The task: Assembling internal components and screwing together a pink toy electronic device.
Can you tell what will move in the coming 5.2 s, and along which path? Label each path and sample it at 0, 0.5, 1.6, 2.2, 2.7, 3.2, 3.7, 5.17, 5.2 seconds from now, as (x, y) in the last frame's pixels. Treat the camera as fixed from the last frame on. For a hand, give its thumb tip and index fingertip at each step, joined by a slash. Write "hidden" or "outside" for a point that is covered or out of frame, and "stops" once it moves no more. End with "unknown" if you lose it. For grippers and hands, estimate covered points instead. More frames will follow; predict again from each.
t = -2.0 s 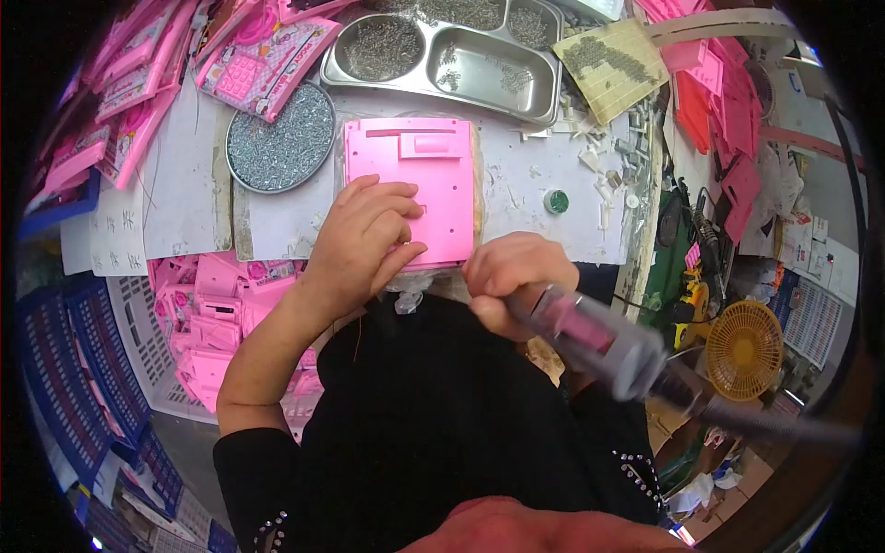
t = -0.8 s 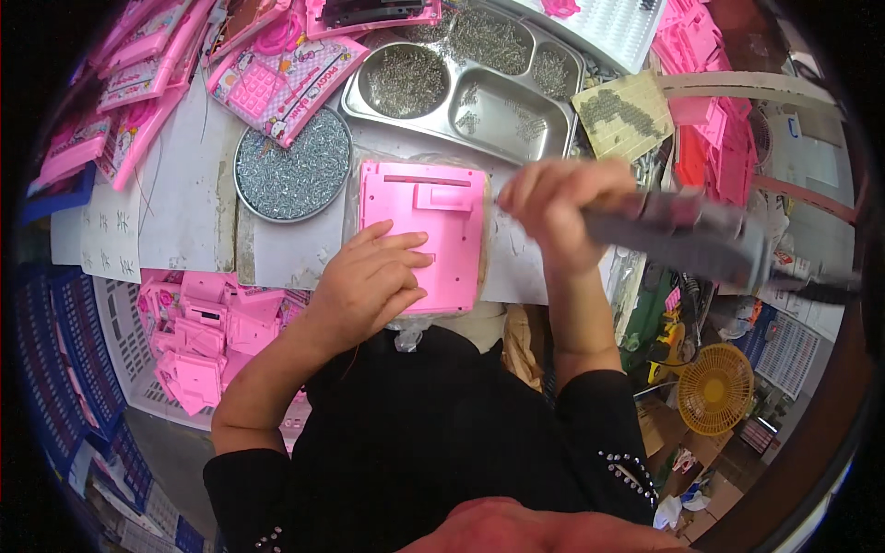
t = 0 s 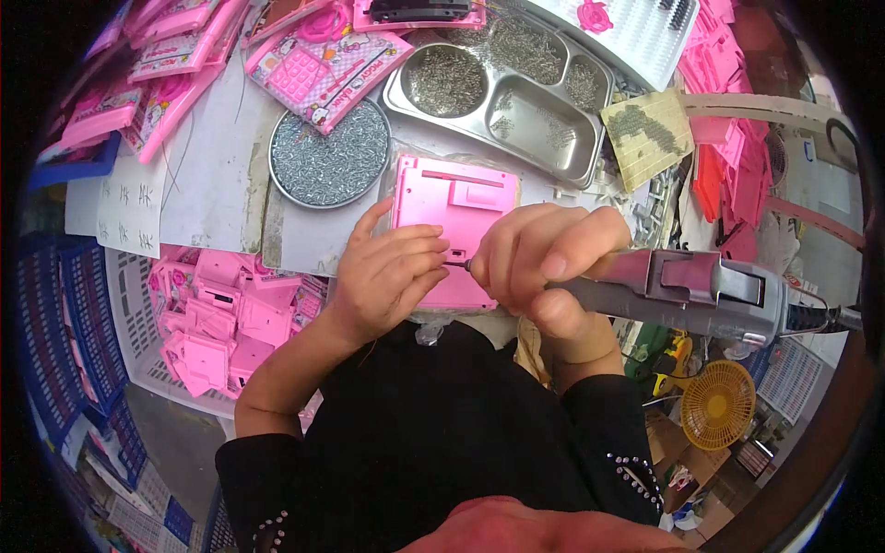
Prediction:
gray electric screwdriver: (657, 293) (637, 263) (561, 187) (610, 234) (561, 276) (611, 287) (608, 345) (635, 230) (628, 223)
left hand: (441, 269)/(438, 260) (422, 264)/(415, 256) (377, 222)/(370, 217) (398, 249)/(396, 234) (345, 150)/(346, 144) (397, 277)/(387, 269) (406, 296)/(394, 294) (452, 267)/(470, 245) (451, 267)/(469, 245)
right hand: (542, 328)/(561, 261) (486, 302)/(506, 234) (397, 182)/(407, 164) (417, 255)/(445, 211) (389, 285)/(395, 273) (415, 342)/(435, 278) (425, 390)/(436, 348) (563, 226)/(583, 204) (558, 220)/(578, 200)

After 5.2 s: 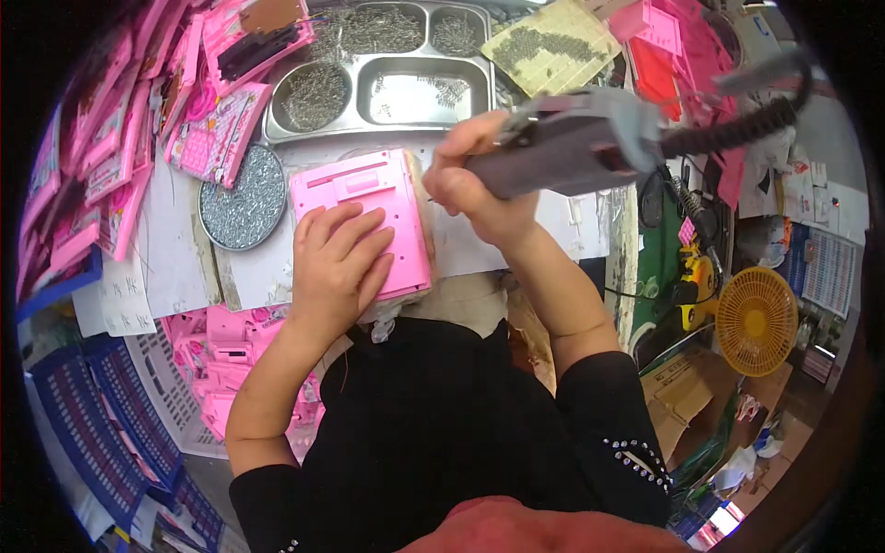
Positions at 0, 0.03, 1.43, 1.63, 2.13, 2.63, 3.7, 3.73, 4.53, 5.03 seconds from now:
gray electric screwdriver: (560, 149) (552, 144) (526, 233) (580, 199) (586, 75) (373, 8) stops
open pink toy housing with circuit board: (257, 35) (257, 35) (257, 35) (257, 35) (257, 35) (278, 0) (360, 230) stops
left hand: (382, 258)/(386, 231) (382, 259)/(386, 231) (389, 252)/(396, 224) (383, 192)/(362, 159) (232, 274)/(215, 244) (251, 33)/(249, 2) (359, 305)/(361, 281) (361, 304)/(365, 279) (320, 288)/(312, 291) (355, 341)/(344, 341)
right hand: (434, 174)/(446, 142) (428, 170)/(440, 140) (410, 246)/(418, 225) (442, 214)/(453, 175) (473, 116)/(478, 56) (509, 164)/(515, 110) (415, 222)/(403, 199) (416, 222)/(404, 199) (376, 311)/(360, 268) (348, 319)/(344, 296)

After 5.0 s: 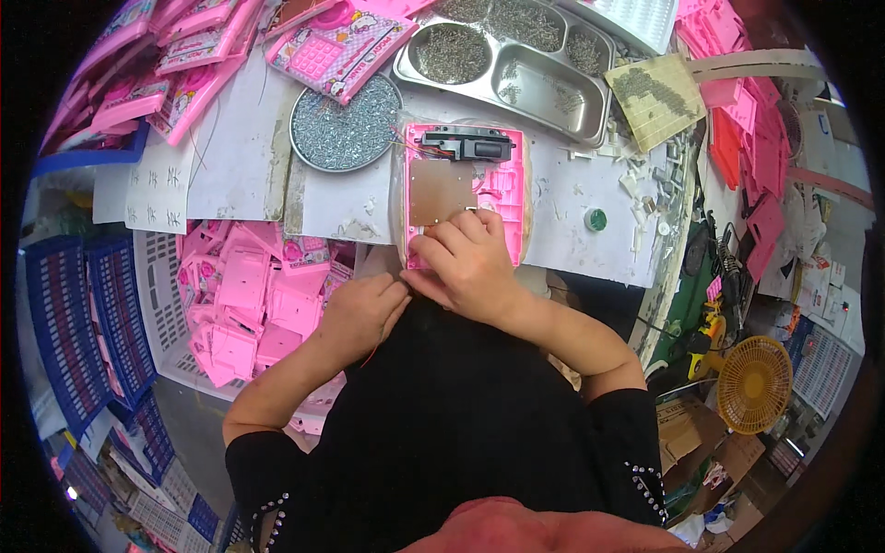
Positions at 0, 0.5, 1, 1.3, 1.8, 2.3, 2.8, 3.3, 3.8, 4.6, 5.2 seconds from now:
gray electric screwdriver: (621, 22) (621, 22) (621, 22) (621, 22) (621, 22) (621, 22) (621, 22) hidden hidden hidden (629, 105)
small round black component: hidden hidden hidden outside outside (534, 89) (505, 246) (484, 240) stops
left hand: (407, 301)/(396, 299) (394, 308)/(395, 293) (413, 280)/(411, 267) (411, 290)/(409, 275) (413, 281)/(408, 269) (421, 285)/(420, 271) (412, 280)/(410, 264) (413, 277)/(412, 264) (419, 274)/(424, 254) (465, 211)/(460, 201) (473, 228)/(467, 206)
right hand: (414, 276)/(421, 252) (416, 275)/(428, 260) (616, 15)/(616, 14) outside outside outside (515, 251)/(522, 236) (487, 254)/(497, 240) (543, 238)/(547, 229) (613, 131)/(641, 120) (480, 149)/(519, 74)

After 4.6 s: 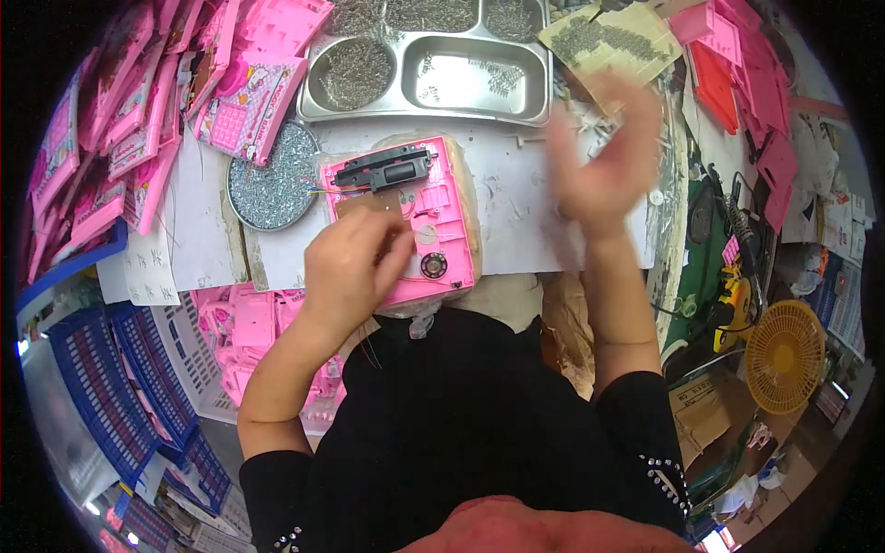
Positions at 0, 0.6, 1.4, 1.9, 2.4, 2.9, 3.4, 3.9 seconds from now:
gray electric screwdriver: hidden (505, 100) (447, 76) (448, 66) (414, 59) (369, 73) (482, 49) (616, 70)
left hand: (408, 236)/(399, 228) (423, 251)/(409, 231) (416, 242)/(409, 229) (418, 242)/(410, 227) (418, 243)/(410, 228) (417, 241)/(409, 226) (446, 214)/(439, 195) (436, 246)/(431, 239)
right hand: (542, 109)/(571, 86) (375, 187)/(376, 93) (366, 169)/(377, 103) (356, 159)/(375, 93) (352, 158)/(366, 97) (333, 146)/(345, 96) (391, 122)/(413, 35) (485, 109)/(514, 33)

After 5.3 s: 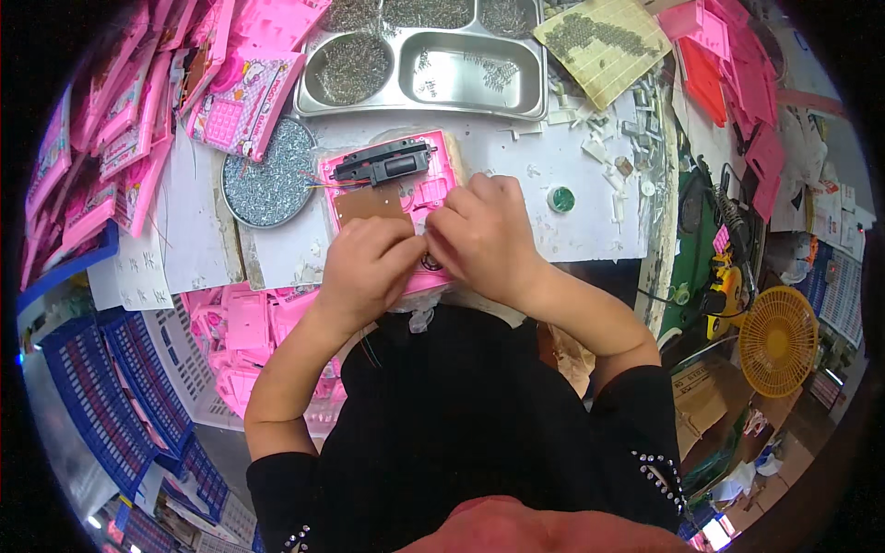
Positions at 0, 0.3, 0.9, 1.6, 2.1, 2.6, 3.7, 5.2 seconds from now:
white plastic latch: hidden hidden hidden hidden hidden hidden (568, 173) (487, 82)
left hand: (416, 251)/(420, 241) (418, 257)/(421, 242) (413, 267)/(417, 257) (406, 265)/(408, 253) (394, 261)/(402, 245) (385, 248)/(381, 246) (464, 61)/(458, 57) (440, 81)/(438, 107)
right hand: (436, 237)/(447, 233) (433, 236)/(435, 224) (435, 249)/(440, 238) (425, 273)/(438, 267) (457, 257)/(462, 250) (597, 137)/(612, 143) (562, 190)/(554, 158) (462, 89)/(475, 65)

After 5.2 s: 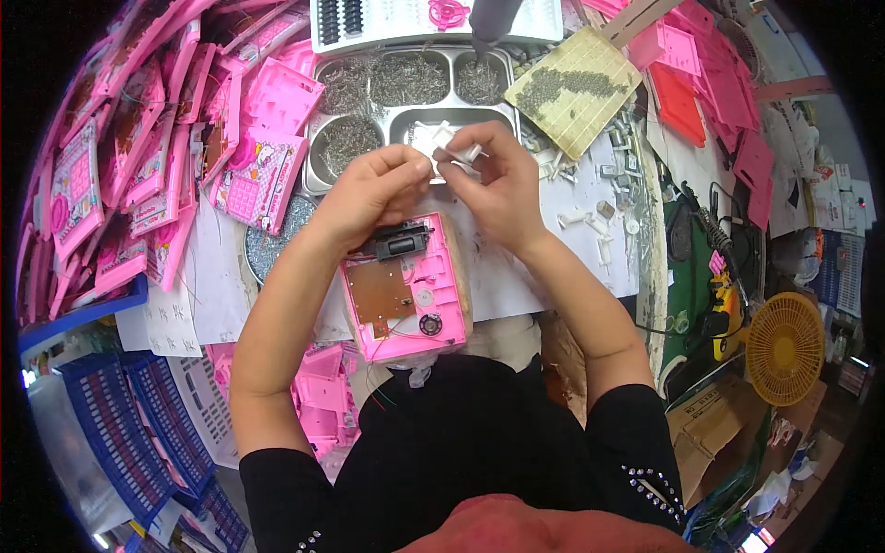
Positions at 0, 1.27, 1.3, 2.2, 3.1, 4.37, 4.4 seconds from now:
white plastic latch: (462, 156) (466, 318) (464, 324) (465, 297) (433, 297) hidden hidden
small gray plastic button piece: (604, 210) (604, 210) (604, 210) (604, 210) (604, 210) (502, 256) (503, 256)
left hand: (422, 160)/(423, 183) (419, 313)/(429, 319) (419, 318)/(427, 325) (407, 315)/(406, 302) (410, 315)/(408, 307) (499, 281)/(499, 249) (500, 283)/(500, 253)
right hand: (441, 165)/(448, 143) (467, 332)/(454, 316) (467, 336)/(452, 320) (485, 306)/(471, 283) (451, 304)/(438, 288) (500, 278)/(511, 251) (501, 279)/(512, 252)

